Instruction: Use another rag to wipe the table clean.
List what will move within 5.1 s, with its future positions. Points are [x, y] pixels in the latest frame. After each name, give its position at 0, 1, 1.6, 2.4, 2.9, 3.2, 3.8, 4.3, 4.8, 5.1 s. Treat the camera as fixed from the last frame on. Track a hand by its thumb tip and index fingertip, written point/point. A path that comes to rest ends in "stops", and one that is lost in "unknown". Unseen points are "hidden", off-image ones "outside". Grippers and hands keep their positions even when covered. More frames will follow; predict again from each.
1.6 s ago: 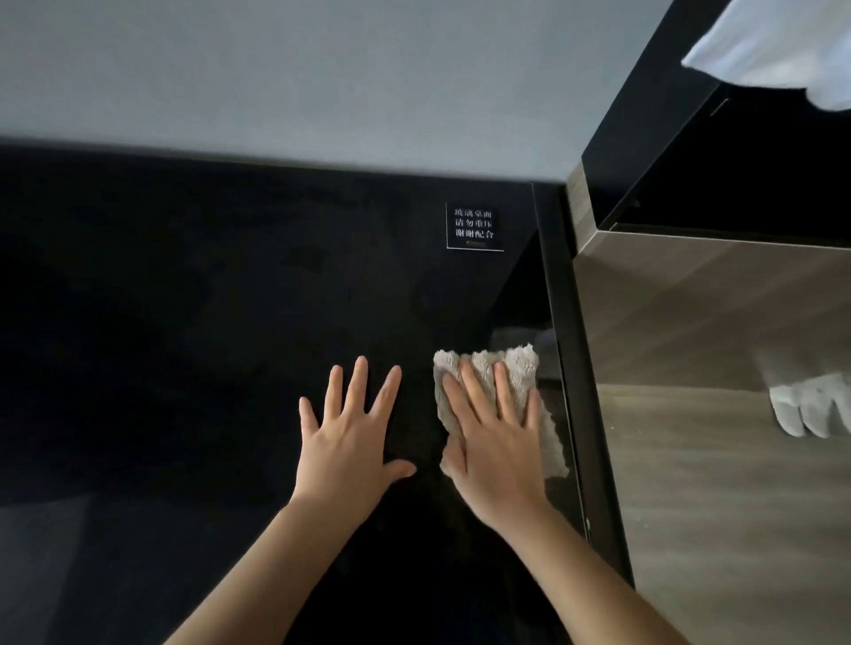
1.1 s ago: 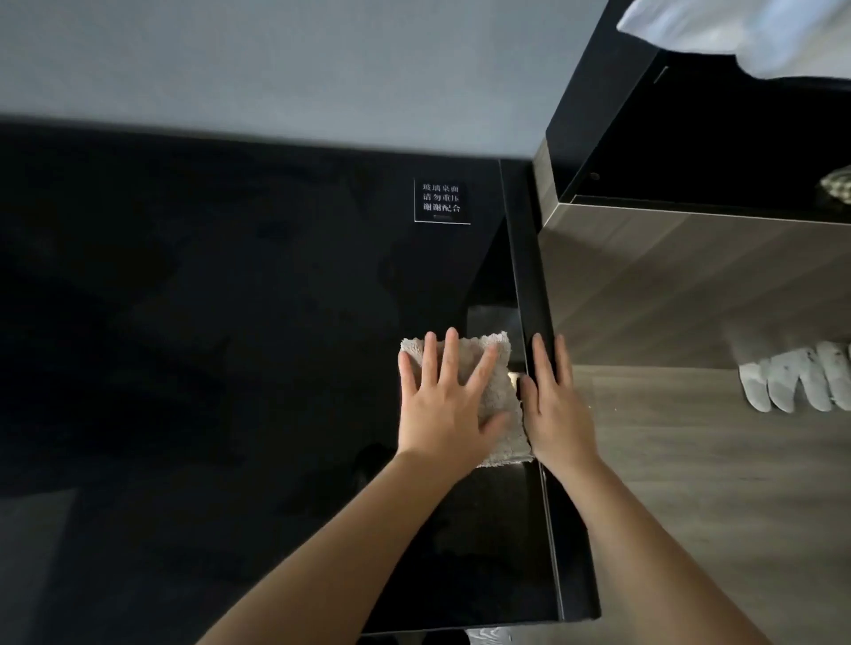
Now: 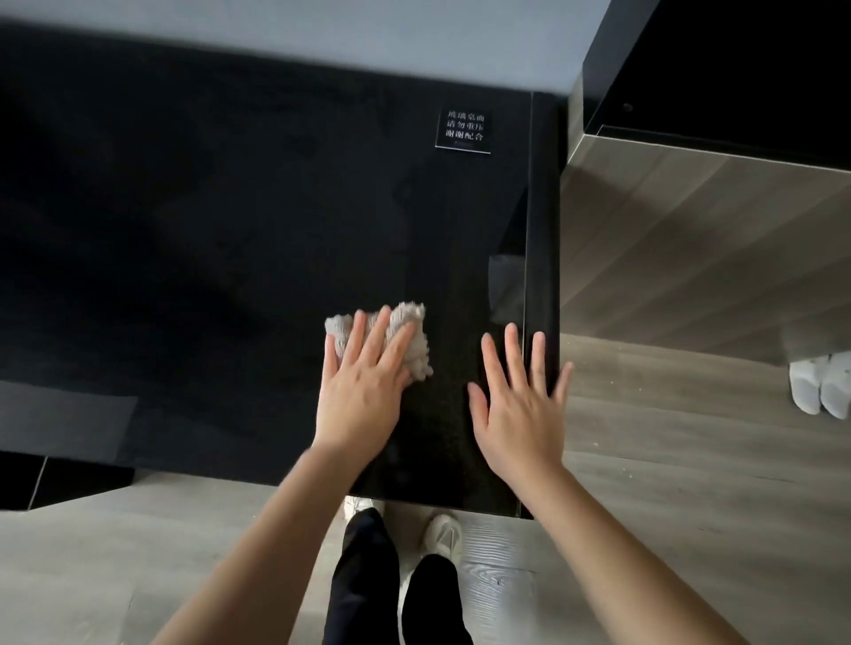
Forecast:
gray cleaning rag: [379, 348] [401, 222] [405, 164] [389, 86] [388, 104] [343, 108] [379, 147] [374, 174] [350, 201] [321, 190]
left hand: [402, 365]/[402, 322] [416, 238]/[421, 204] [418, 177]/[426, 146] [399, 92]/[402, 65] [397, 120]/[400, 87] [359, 125]/[358, 96] [398, 165]/[401, 132] [384, 192]/[396, 155] [358, 222]/[370, 183] [326, 209]/[344, 176]
right hand: [474, 384]/[491, 338] [461, 243]/[473, 211] [453, 182]/[470, 147] [441, 111]/[457, 92] [439, 114]/[457, 94] [439, 115]/[458, 88] [436, 157]/[452, 125] [426, 183]/[448, 159] [422, 199]/[445, 174] [424, 201]/[445, 172]

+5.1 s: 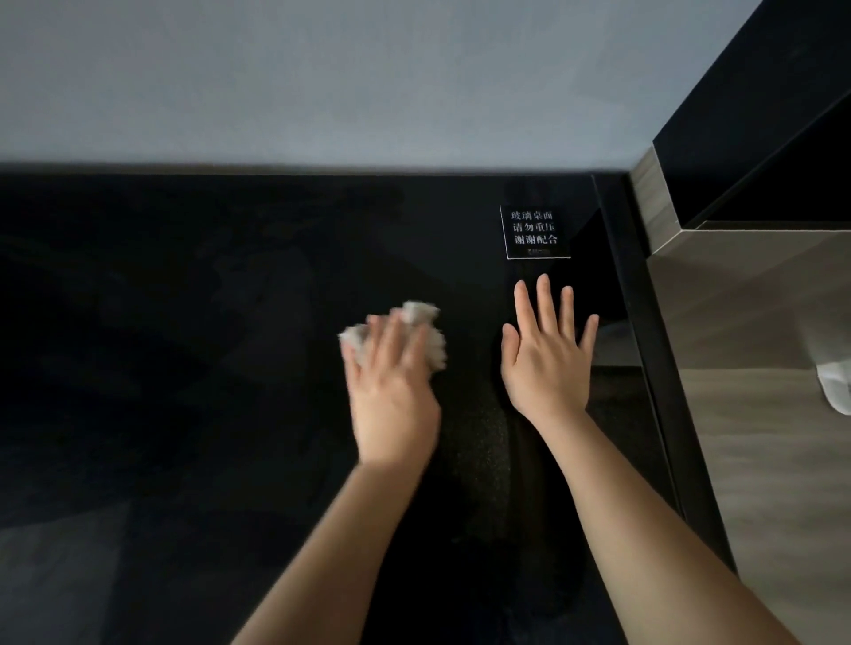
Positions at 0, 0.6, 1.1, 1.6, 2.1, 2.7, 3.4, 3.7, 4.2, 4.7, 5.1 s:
gray cleaning rag: [394, 342] [347, 374] [365, 453] [367, 501] [434, 578] [394, 636] [234, 643] outside [318, 593] [331, 558] [347, 466]
left hand: [406, 365]/[417, 318] [357, 400]/[360, 350] [380, 478]/[386, 423] [394, 520]/[384, 474] [463, 600]/[463, 550] outside/[422, 607] outside/[253, 603] outside/[321, 615] [340, 614]/[345, 562] [346, 583]/[356, 533] [370, 485]/[367, 440]
right hand: [509, 327]/[524, 287] [531, 451]/[547, 394] [534, 465]/[545, 410] [534, 466]/[544, 408] [533, 465]/[545, 409] [549, 613]/[557, 540] [470, 607]/[477, 528] [435, 590]/[443, 514] [434, 590]/[445, 515] [459, 535]/[478, 469] [430, 457]/[456, 402]

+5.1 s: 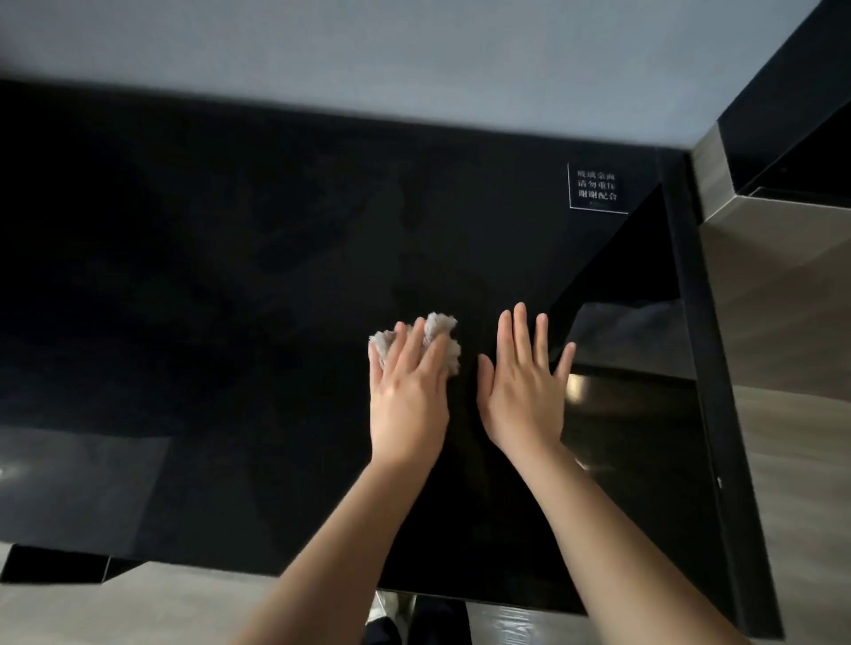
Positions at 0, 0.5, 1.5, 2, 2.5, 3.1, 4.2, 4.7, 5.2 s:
gray cleaning rag: [415, 348] [418, 329] [410, 232] [369, 189] [365, 175] [401, 143] [371, 120] [465, 129] [394, 124]
left hand: [432, 366]/[434, 330] [438, 345]/[440, 312] [422, 249]/[427, 217] [384, 204]/[383, 177] [379, 192]/[380, 166] [413, 157]/[412, 133] [374, 134]/[382, 109] [477, 141]/[484, 122] [401, 140]/[405, 119]
right hand: [485, 354]/[511, 315] [485, 357]/[507, 318] [473, 277]/[493, 247] [472, 211]/[502, 188] [475, 211]/[502, 190] [483, 163]/[503, 146] [475, 173]/[482, 143] [526, 159]/[544, 147] [459, 162]/[474, 131]

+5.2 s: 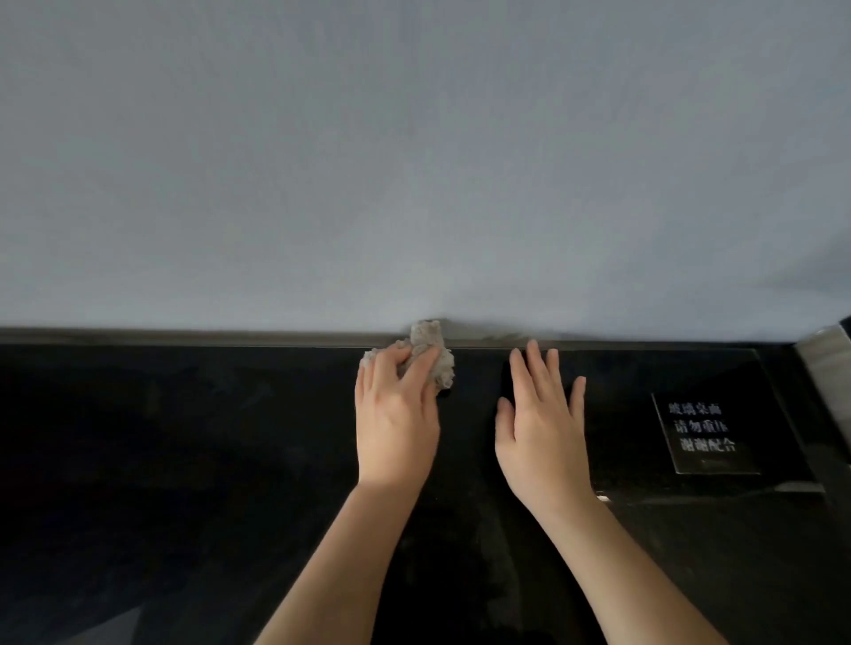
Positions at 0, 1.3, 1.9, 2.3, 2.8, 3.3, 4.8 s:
gray cleaning rag: [410, 359] [293, 427] [219, 469] [394, 584] [354, 625] outside outside
left hand: [423, 380]/[425, 350] [315, 457]/[313, 420] [243, 498]/[239, 458] [409, 616]/[420, 567] outside/[380, 613] outside outside
right hand: [504, 401]/[518, 352] [432, 415]/[430, 371] [459, 503]/[463, 449] [491, 549]/[487, 485] [469, 628]/[480, 552] [471, 626]/[478, 552] outside

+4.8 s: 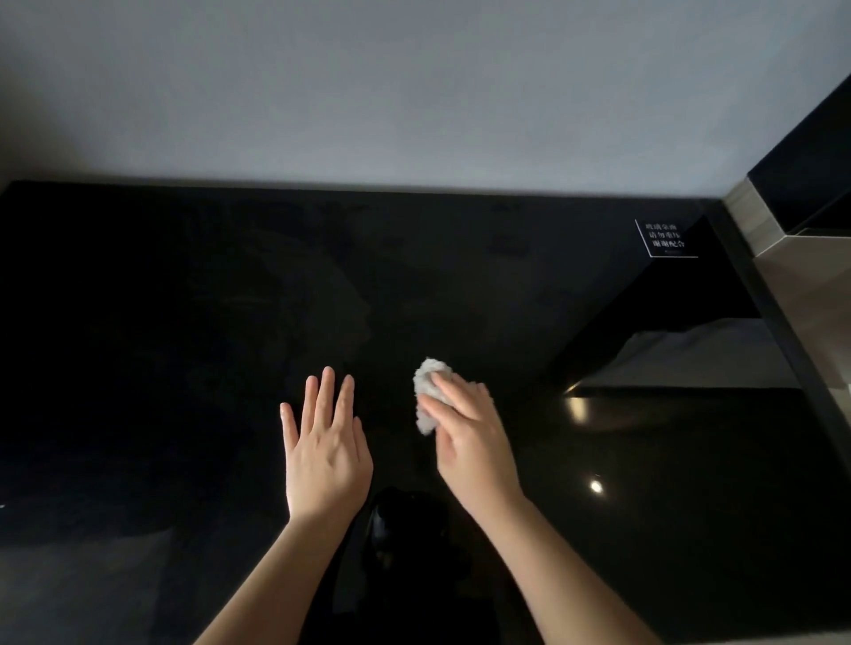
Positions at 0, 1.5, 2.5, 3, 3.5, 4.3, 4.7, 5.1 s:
gray cleaning rag: [445, 396] [648, 509] [665, 544] [348, 570] [339, 534] [465, 514] [442, 501] [338, 482]
left hand: [353, 418]/[343, 379] [375, 536]/[352, 478] [318, 524]/[312, 479] [261, 500]/[272, 459] [258, 509]/[273, 464] stops
right hand: [445, 420]/[426, 395] [655, 510]/[636, 468] [656, 577]/[659, 532] [339, 602]/[326, 555] [345, 562]/[325, 530] [511, 477]/[508, 434] [412, 521]/[426, 461] [334, 509]/[324, 461]

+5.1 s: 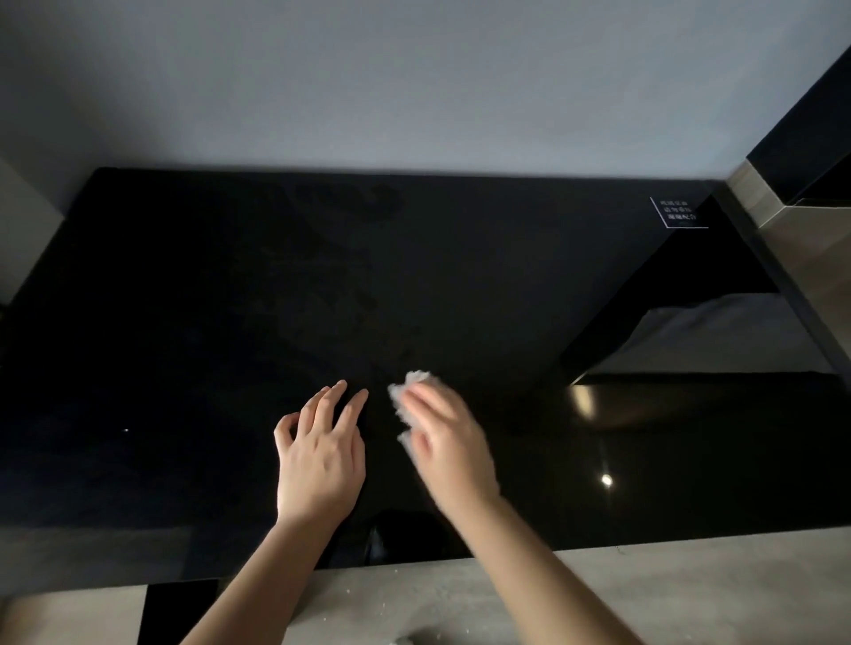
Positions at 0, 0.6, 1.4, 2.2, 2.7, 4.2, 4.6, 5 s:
gray cleaning rag: [419, 406] [436, 399] [504, 302] [431, 279] [406, 227] [428, 219] [410, 218] [405, 200]
left hand: [351, 430]/[354, 398] [351, 430]/[356, 397] [363, 342]/[352, 310] [361, 294]/[354, 273] [354, 256]/[345, 238] [339, 231]/[341, 216] [401, 209]/[401, 196] [392, 214]/[403, 186]
right hand: [416, 428]/[406, 388] [425, 429]/[424, 385] [509, 326]/[502, 294] [436, 305]/[426, 271] [410, 247]/[402, 218] [421, 212]/[409, 189] [433, 187]/[426, 171] [450, 200]/[446, 177]

